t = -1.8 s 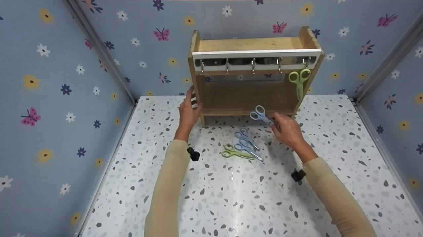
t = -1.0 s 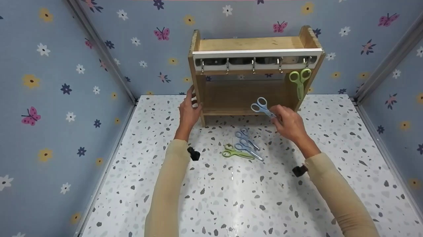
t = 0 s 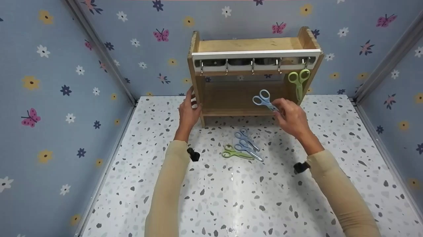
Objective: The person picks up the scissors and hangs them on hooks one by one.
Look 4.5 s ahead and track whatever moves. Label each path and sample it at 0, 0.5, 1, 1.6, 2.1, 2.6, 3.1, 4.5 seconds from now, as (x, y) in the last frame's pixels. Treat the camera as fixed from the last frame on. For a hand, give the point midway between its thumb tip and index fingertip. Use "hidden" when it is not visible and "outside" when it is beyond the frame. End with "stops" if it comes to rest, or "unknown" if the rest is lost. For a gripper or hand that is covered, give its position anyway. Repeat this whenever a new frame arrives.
light blue scissors: (268, 103) (270, 100) (273, 96) (276, 91) (278, 87) stops
right hand: (269, 106) (272, 102) (275, 98) (277, 93) (279, 90) (279, 89) (278, 90) (273, 95)

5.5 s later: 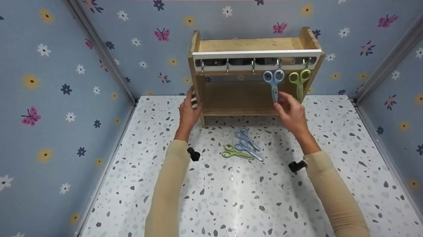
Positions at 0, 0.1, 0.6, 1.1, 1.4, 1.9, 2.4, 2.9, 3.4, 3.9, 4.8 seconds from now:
right hand: (272, 96) (272, 96) (273, 96) (273, 97) (273, 100) (273, 103) (272, 106) (269, 108) (266, 110) (262, 112) (252, 119)

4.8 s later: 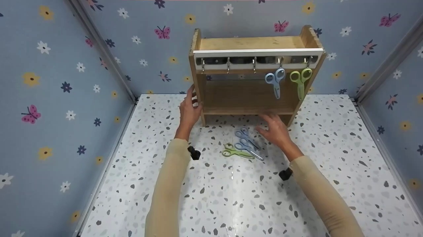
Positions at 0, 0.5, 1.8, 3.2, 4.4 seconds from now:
right hand: (252, 118) (249, 122) (248, 134) (247, 137) (248, 138)

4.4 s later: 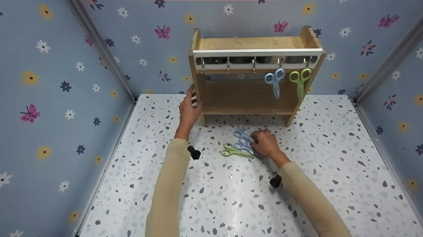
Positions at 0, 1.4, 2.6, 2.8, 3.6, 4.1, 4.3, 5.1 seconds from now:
light blue scissors: (246, 136) (245, 138) (245, 135) (246, 134) (246, 130) (246, 128) (247, 127) (248, 124)
right hand: (247, 138) (247, 137) (246, 135) (247, 134) (247, 130) (248, 128) (248, 128) (250, 125)

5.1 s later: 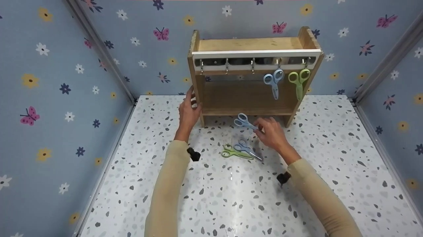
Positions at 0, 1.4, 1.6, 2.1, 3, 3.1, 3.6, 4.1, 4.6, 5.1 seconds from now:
light blue scissors: (247, 124) (247, 116) (247, 115) (248, 110) (251, 102) (253, 101) (255, 94) (254, 90) (254, 87) (254, 87)
right hand: (249, 126) (250, 119) (250, 117) (251, 113) (254, 105) (254, 104) (258, 98) (257, 95) (255, 92) (255, 92)

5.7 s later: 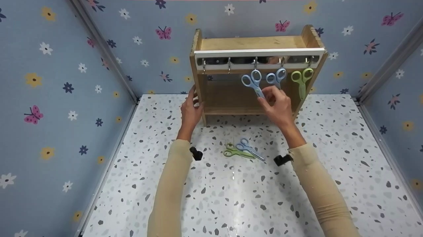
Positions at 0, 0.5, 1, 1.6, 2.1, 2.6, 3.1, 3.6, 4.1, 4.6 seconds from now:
right hand: (256, 92) (254, 96) (252, 97) (249, 99) (248, 97) (252, 95) (252, 96) (253, 100) (254, 103) (253, 109)

